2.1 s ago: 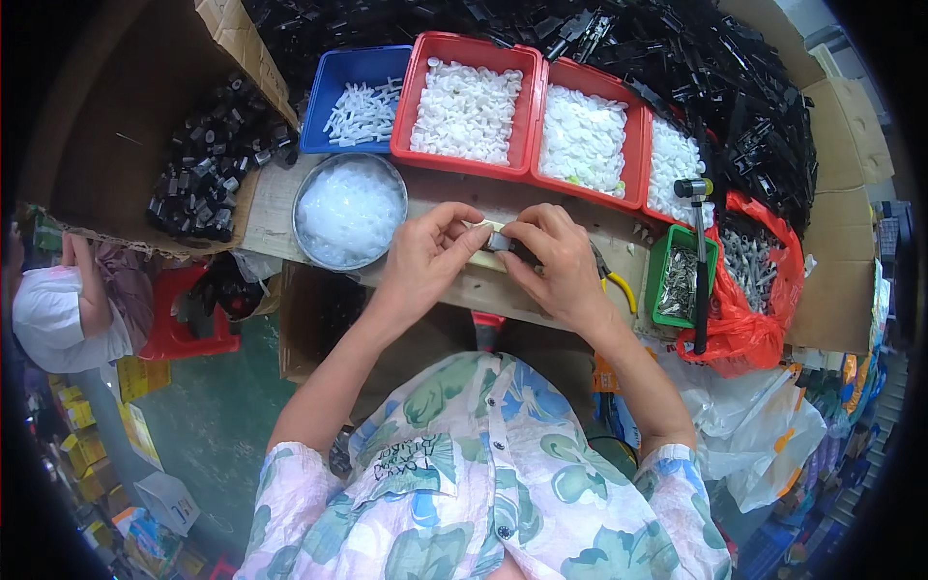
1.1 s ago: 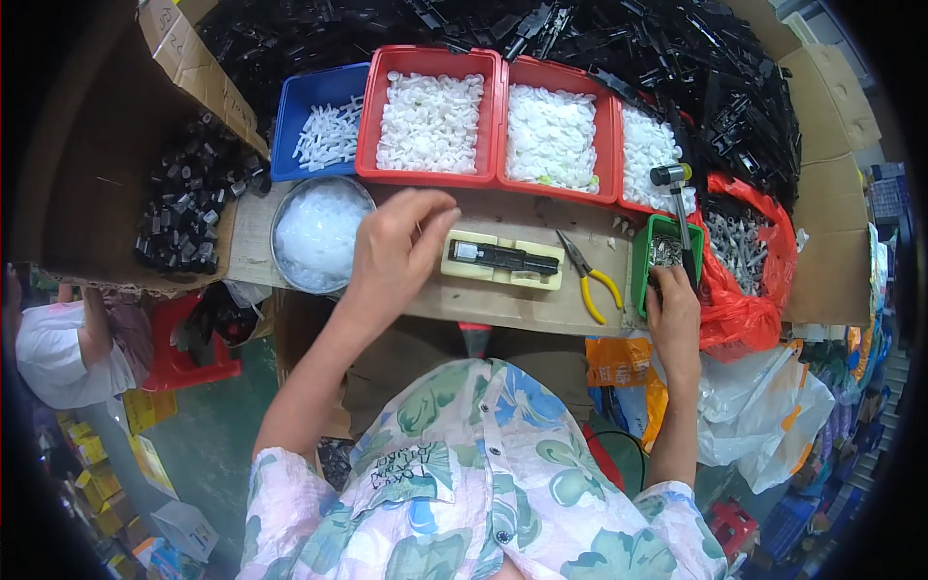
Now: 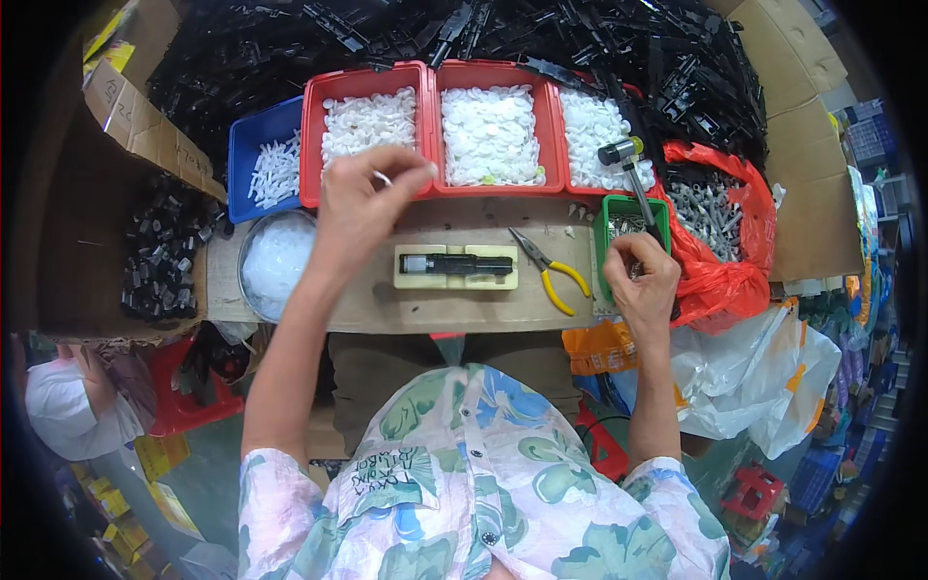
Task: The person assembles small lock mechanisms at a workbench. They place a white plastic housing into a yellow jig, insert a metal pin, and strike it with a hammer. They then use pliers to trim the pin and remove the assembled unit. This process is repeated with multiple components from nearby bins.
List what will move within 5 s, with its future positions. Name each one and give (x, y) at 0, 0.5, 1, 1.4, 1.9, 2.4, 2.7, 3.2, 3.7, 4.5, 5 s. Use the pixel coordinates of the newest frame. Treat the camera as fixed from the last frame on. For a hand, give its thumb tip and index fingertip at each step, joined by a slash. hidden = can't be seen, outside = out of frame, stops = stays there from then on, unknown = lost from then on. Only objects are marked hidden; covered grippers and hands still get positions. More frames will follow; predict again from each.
small white plastic gear: (432, 171) (504, 275) (505, 277) (480, 283) (438, 278) (432, 268) stops
thin metal pin: hidden (512, 269) (510, 271) (486, 278) (445, 274) (440, 266) (441, 264) hidden hidden hidden hidden
left hand: (425, 177)/(425, 174) (486, 277)/(491, 266) (485, 282)/(486, 273) (478, 295)/(480, 263) (443, 298)/(433, 258) (436, 300)/(436, 270) (435, 296)/(436, 270) (468, 194)/(473, 177) (478, 159)/(478, 158) (599, 266)/(597, 255) (537, 297)/(542, 282)
right hand: (612, 252)/(611, 250) (516, 276)/(512, 257) (510, 279)/(508, 259) (492, 289)/(494, 279) (454, 278)/(456, 266) (452, 263)/(453, 254) (458, 261)/(459, 251) (624, 269)/(625, 261) (616, 261)/(616, 257) (589, 286)/(595, 286) (572, 315)/(576, 302)

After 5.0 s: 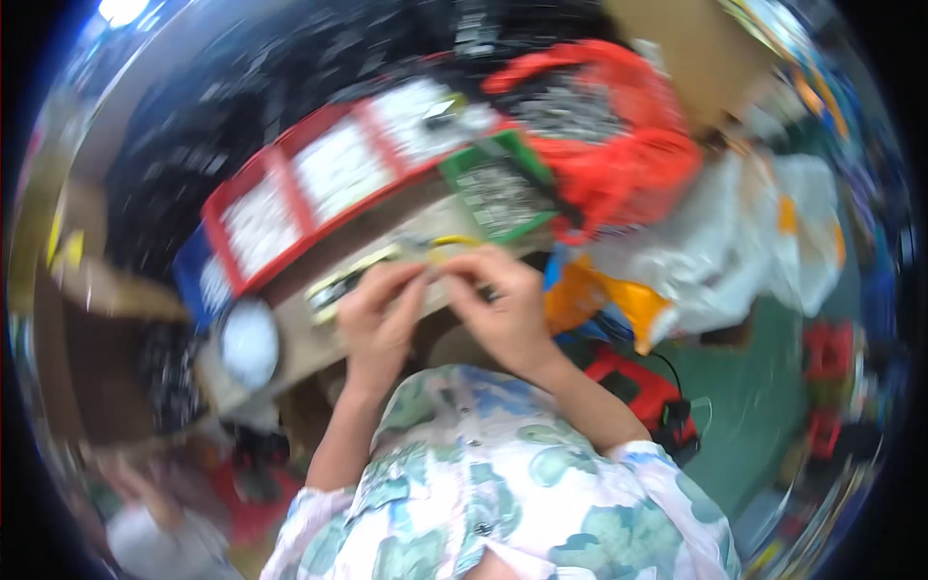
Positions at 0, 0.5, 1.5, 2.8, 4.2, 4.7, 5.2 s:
small white plastic gear: (434, 264) (375, 301) (350, 312) (353, 295) hidden hidden hidden
small white plastic gear: hidden hidden hidden hidden hidden (407, 197) (392, 262)
thin metal pin: hidden (381, 300) (350, 314) hidden hidden hidden hidden
left hand: (415, 283)/(415, 269) (375, 310)/(372, 294) (347, 330)/(334, 312) (360, 334)/(354, 301) (442, 153)/(438, 151) (396, 198)/(399, 199) (379, 256)/(388, 263)
right hand: (445, 283)/(440, 270) (389, 305)/(384, 295) (366, 309)/(363, 302) (368, 295)/(362, 291) (495, 215)/(494, 207) (491, 212)/(492, 208) (412, 272)/(416, 269)

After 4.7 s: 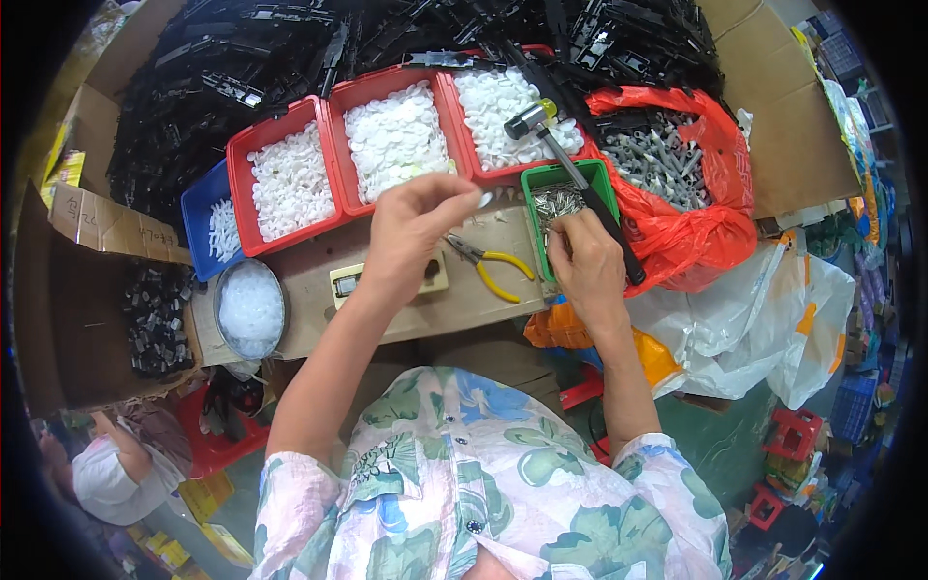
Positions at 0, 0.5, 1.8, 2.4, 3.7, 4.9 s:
small white plastic gear: (484, 199) (450, 266) (442, 287) (396, 275) hidden hidden
thin metal pin: hidden (461, 267) (445, 282) hidden hidden hidden
left hand: (474, 197)/(474, 196) (438, 256)/(444, 264) (430, 279)/(435, 279) (391, 319)/(386, 298) (313, 301)/(303, 280) (215, 266)/(212, 263)
right hand: (558, 236)/(561, 232) (471, 286)/(474, 282) (453, 284)/(455, 276) (408, 276)/(407, 272) (675, 160)/(677, 150) (668, 158)/(668, 151)

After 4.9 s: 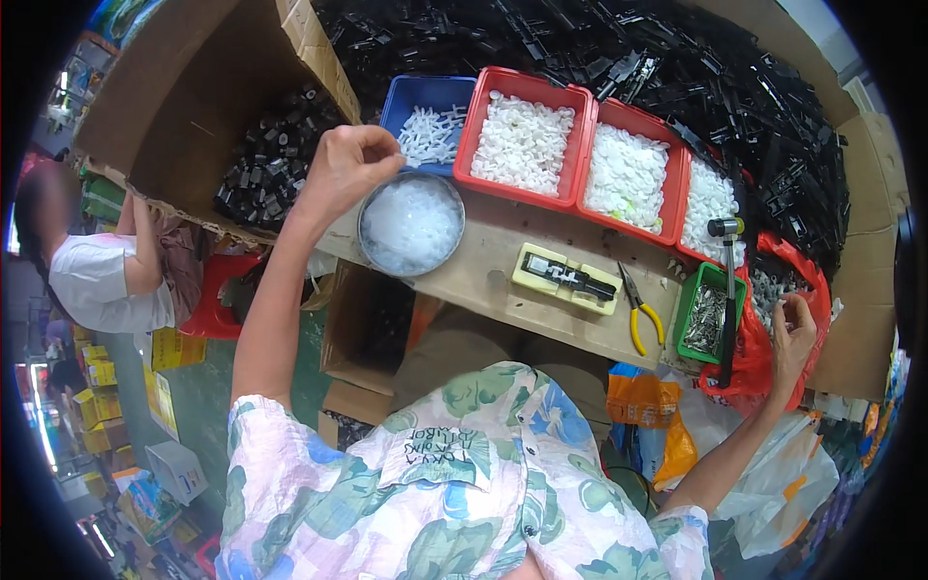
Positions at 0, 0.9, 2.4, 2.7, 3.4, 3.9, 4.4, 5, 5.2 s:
black plastic housing cover: hidden hidden hidden hidden hidden (763, 225) (607, 273) (571, 274) (568, 274)
white plastic rod: (402, 158) (516, 258) (567, 280) hidden hidden hidden hidden hidden hidden
grey plastic rod: hidden (610, 294) (598, 287) (591, 284) (597, 285) (594, 285) hidden hidden hidden
left hand: (399, 162)/(393, 156) (496, 257)/(496, 249) (559, 287)/(568, 261) (567, 281)/(574, 269) (565, 281)/(569, 270) (566, 264)/(571, 240) (549, 241)/(550, 234) (514, 246)/(514, 242) (515, 249)/(513, 245)
right hand: (781, 306)/(782, 300) (620, 301)/(625, 277) (612, 296)/(612, 284) (606, 296)/(608, 284) (667, 272)/(670, 263) (757, 243)/(763, 237) (604, 295)/(619, 266) (581, 293)/(588, 274) (578, 292)/(583, 273)

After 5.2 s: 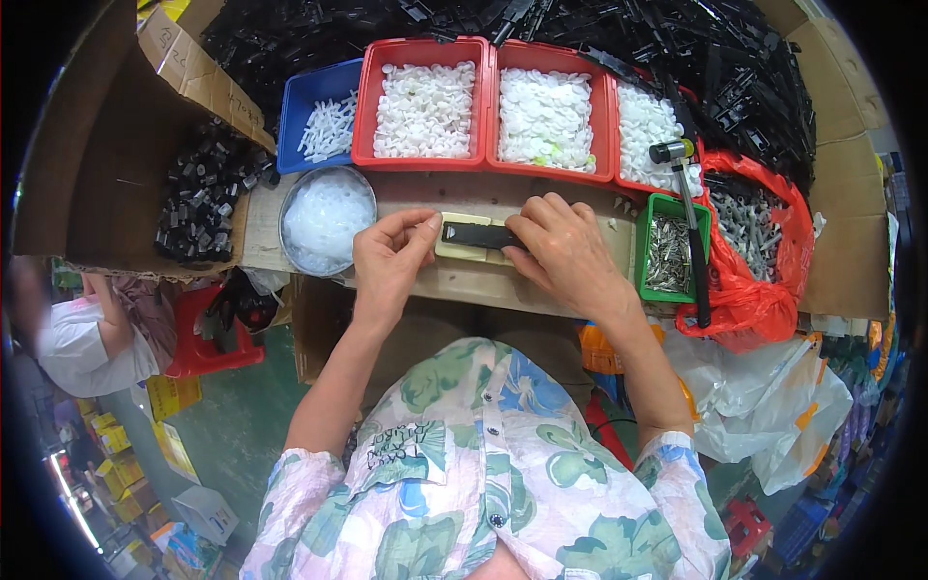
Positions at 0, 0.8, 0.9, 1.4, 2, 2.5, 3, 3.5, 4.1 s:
mallet with black handle: (690, 220) (694, 220) (692, 219) (591, 277) (586, 287) (604, 292) (618, 290) (582, 272) (549, 259)
left hand: (437, 221)/(437, 218) (518, 309)/(501, 220) (516, 305)/(499, 219) (510, 293)/(501, 217) (514, 296)/(505, 221) (516, 292)/(503, 216) (519, 290)/(505, 216) (525, 308)/(517, 248) (507, 302)/(503, 257)
right hand: (515, 253)/(517, 231) (690, 216)/(701, 210) (691, 215)/(700, 207) (593, 286)/(595, 263) (587, 299)/(592, 262) (595, 292)/(603, 253) (602, 291)/(613, 258) (573, 278)/(577, 234) (547, 263)/(548, 224)

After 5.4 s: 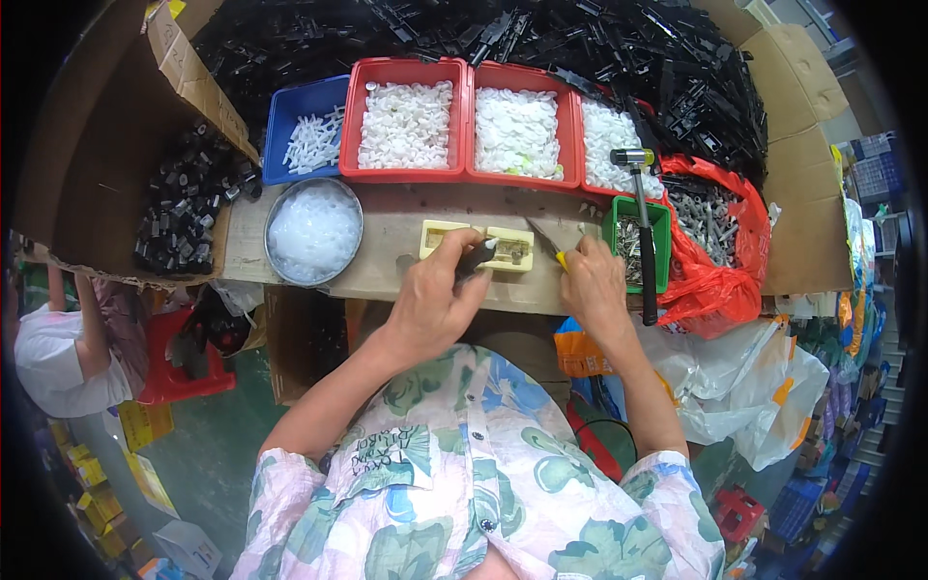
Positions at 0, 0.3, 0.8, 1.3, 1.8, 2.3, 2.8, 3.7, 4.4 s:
yellow-handled pliers: (560, 255) (564, 252) (578, 262) (535, 302) (533, 299) (556, 245) (558, 238) stops
black plastic housing base: (471, 261) (474, 260) (485, 269) (477, 293) (440, 333) hidden hidden hidden hidden
black plastic housing cover: (473, 257) (476, 256) (487, 264) (479, 288) (440, 330) hidden hidden hidden hidden
long black plastic housing: hidden hidden hidden hidden hidden hidden hidden (417, 3) (524, 307)
left hand: (482, 269)/(476, 241) (487, 268)/(484, 246) (499, 272)/(505, 265) (492, 297)/(500, 299) (461, 296)/(474, 321) (340, 350)/(329, 340) (218, 223)/(215, 211) (210, 234)/(209, 229) (206, 200)/(206, 207)
right hand: (568, 274)/(573, 270) (574, 281)/(564, 285) (564, 297)/(545, 273) (539, 323)/(539, 313) (540, 323)/(537, 308) (569, 270)/(571, 249) (546, 198)/(550, 178) (438, 26)/(446, 22) (500, 255)/(497, 248)

